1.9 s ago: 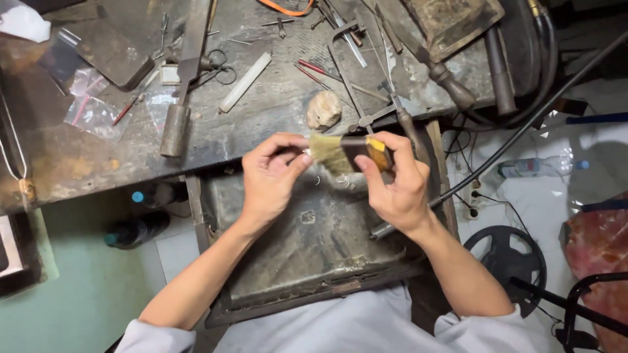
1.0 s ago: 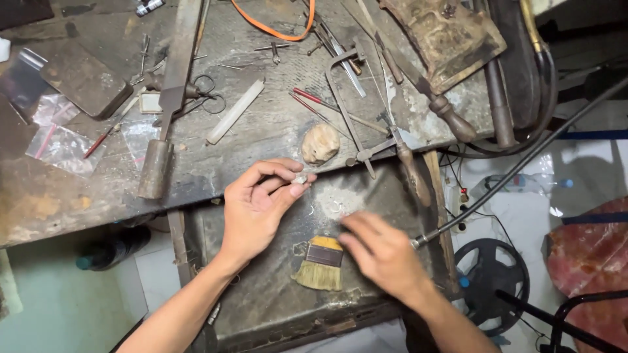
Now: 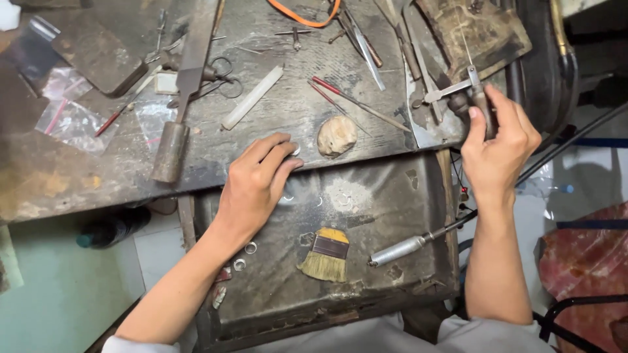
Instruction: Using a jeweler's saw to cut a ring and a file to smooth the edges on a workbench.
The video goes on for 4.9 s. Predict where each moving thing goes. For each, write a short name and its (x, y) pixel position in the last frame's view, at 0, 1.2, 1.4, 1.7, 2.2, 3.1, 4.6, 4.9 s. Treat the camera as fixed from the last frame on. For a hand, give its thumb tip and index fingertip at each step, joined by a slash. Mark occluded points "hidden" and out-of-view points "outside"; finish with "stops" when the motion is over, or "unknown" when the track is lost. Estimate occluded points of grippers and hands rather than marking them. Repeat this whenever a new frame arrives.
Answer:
large file with cylindrical handle: (189, 80) (189, 80) (189, 80) (182, 73) (139, 68) (106, 71) stops
left hand: (298, 160)/(293, 148) (340, 240)/(343, 246) (304, 201)/(321, 198) (177, 122)/(184, 99) (138, 105)/(130, 80) (267, 142)/(259, 123) (187, 97)/(159, 60) (192, 112)/(159, 67)
right hand: (480, 108)/(488, 87) (338, 245)/(309, 210) (360, 210)/(334, 194) (342, 212)/(330, 201) (332, 212)/(327, 201) (324, 216)/(320, 209) stops

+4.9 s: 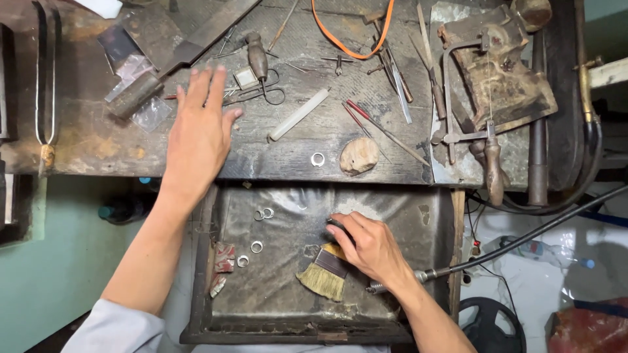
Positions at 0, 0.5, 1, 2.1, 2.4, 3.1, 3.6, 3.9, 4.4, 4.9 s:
large file with cylindrical handle: (185, 53) (185, 53) (185, 53) (199, 64) stops
white candle: (299, 115) (299, 115) (299, 115) (299, 115) (299, 115) (290, 138) (258, 108) (246, 105) stops
red-handled needle file: (175, 97) (221, 112) (217, 122) stops
left hand: (237, 108)/(220, 66) (250, 148)/(244, 115) (128, 115)/(84, 91) (148, 120)/(130, 105) (273, 158)/(273, 140) (274, 166)/(277, 165) (240, 132)/(244, 131) (223, 128)/(220, 120) (242, 167)/(235, 161) (253, 171)/(250, 169)
right hand: (329, 230)/(332, 219) (330, 230)/(329, 222) (327, 232)/(329, 221) (328, 230)/(331, 220) (330, 227)/(327, 218) (357, 208)/(357, 203) (351, 210)/(351, 206) (367, 204)/(367, 191) (417, 188)/(415, 185) (322, 295)/(332, 249)

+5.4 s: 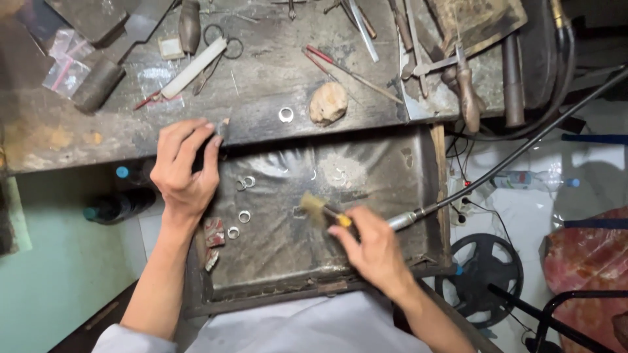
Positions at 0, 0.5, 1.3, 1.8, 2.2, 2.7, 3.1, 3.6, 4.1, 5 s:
yellow-handled brush: (329, 215) (309, 240) stops
white candle: (194, 68) (194, 68) (242, 107) (248, 113) stops
red-handled needle file: (157, 96) (157, 96) (157, 96) (157, 96) (157, 96) (185, 64) (194, 81) stops
small square box: (171, 48) (171, 48) (171, 48) (171, 48) (171, 48) (171, 48) (162, 37) (169, 26) stops
left hand: (213, 132)/(211, 130) (206, 105)/(203, 97) (222, 123)/(224, 111) (214, 91)/(206, 78) (173, 87)/(154, 71) (176, 99)/(172, 81) (164, 72)/(171, 60) (176, 67)/(180, 59) (190, 57)/(184, 49) (182, 63)/(178, 50)
right hand: (333, 228)/(343, 221) (333, 219)/(334, 201) (366, 105)/(368, 95) (417, 80)/(432, 65) (407, 86)/(416, 76) (401, 90)/(407, 83) stops

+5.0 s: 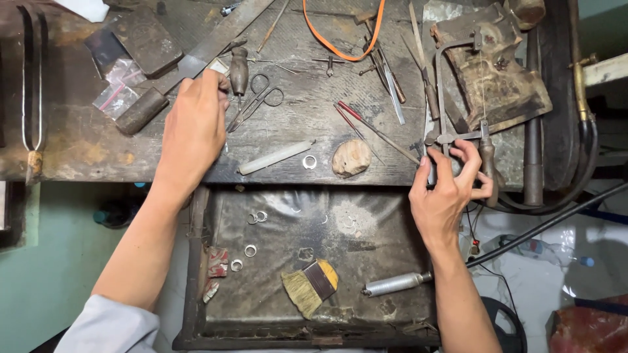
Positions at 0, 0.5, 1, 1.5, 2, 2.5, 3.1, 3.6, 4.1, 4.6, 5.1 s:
silver ring: (309, 162) (309, 162) (309, 162) (309, 162) (309, 162) (309, 162) (309, 162) (309, 162) (310, 160) (299, 160) (312, 177)
left hand: (224, 104)/(223, 94) (316, 156)/(319, 141) (348, 160)/(347, 150) (353, 180)/(359, 173) (341, 251)/(356, 238) (319, 242)/(356, 229) (341, 244)/(355, 231) (328, 208)/(336, 196) (317, 169)/(312, 164) (306, 164)/(303, 161) (316, 185)/(316, 184)
right hand: (424, 157)/(428, 153) (425, 156)/(429, 152) (425, 158)/(429, 151) (426, 165)/(429, 157) (346, 241)/(332, 225) (453, 288)/(428, 255) (470, 260)/(514, 250) (400, 214)/(399, 217) (383, 220)/(385, 221) (384, 223)/(384, 223) (503, 175)/(535, 164)

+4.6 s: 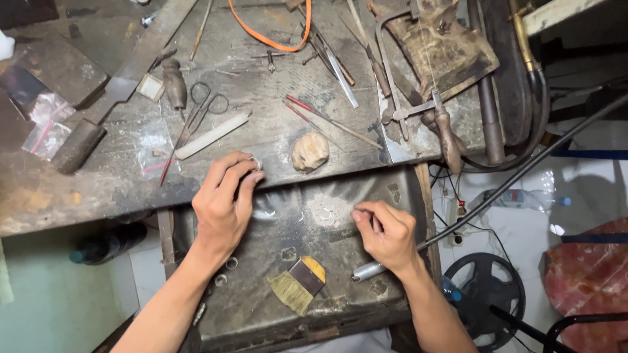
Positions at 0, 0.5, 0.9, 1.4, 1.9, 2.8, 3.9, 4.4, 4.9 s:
silver ring: (256, 164) (272, 180) (269, 182) (275, 185) (265, 179) (296, 162) (298, 155) stops
jeweler's saw: (411, 86) (411, 86) (447, 60) (462, 64) (448, 78) stops
flat file with wooden handle: (408, 92) (408, 92) (408, 92) (408, 92) (390, 78) (412, 126) (313, 202) (310, 156) (297, 115)
left hand: (259, 169)/(257, 166) (274, 188)/(274, 186) (271, 190)/(271, 189) (277, 195)/(271, 189) (264, 188)/(268, 184) (295, 175)/(292, 165) (295, 158)/(296, 156) stops
right hand: (355, 210)/(355, 210) (458, 142)/(484, 125) (480, 103)/(489, 81) (483, 98)/(497, 74) (398, 107)/(405, 87) (423, 178)/(433, 151) (319, 255)/(318, 232) (317, 214)/(313, 194) (308, 173)/(305, 154)

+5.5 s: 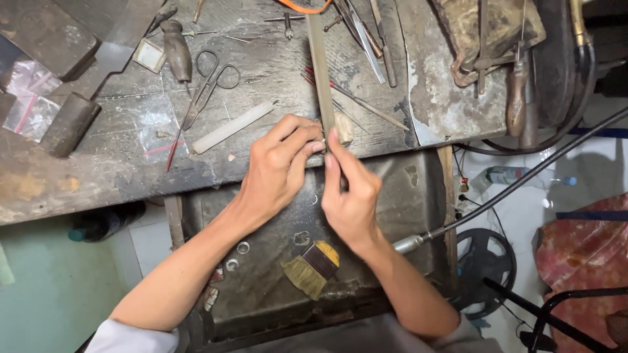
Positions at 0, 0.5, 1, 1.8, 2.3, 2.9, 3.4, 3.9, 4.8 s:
flat file with wooden handle: (323, 86) (336, 183) (335, 136) (336, 173) (324, 90) (337, 179) (325, 99) (339, 183) (338, 182)
right hand: (331, 156)/(328, 135) (336, 230)/(335, 211) (339, 199)/(337, 180) (342, 227)/(339, 208) (334, 163)/(331, 143) (341, 230)/(346, 210) (335, 166)/(332, 143) (344, 231)/(341, 212) (342, 233)/(347, 214)

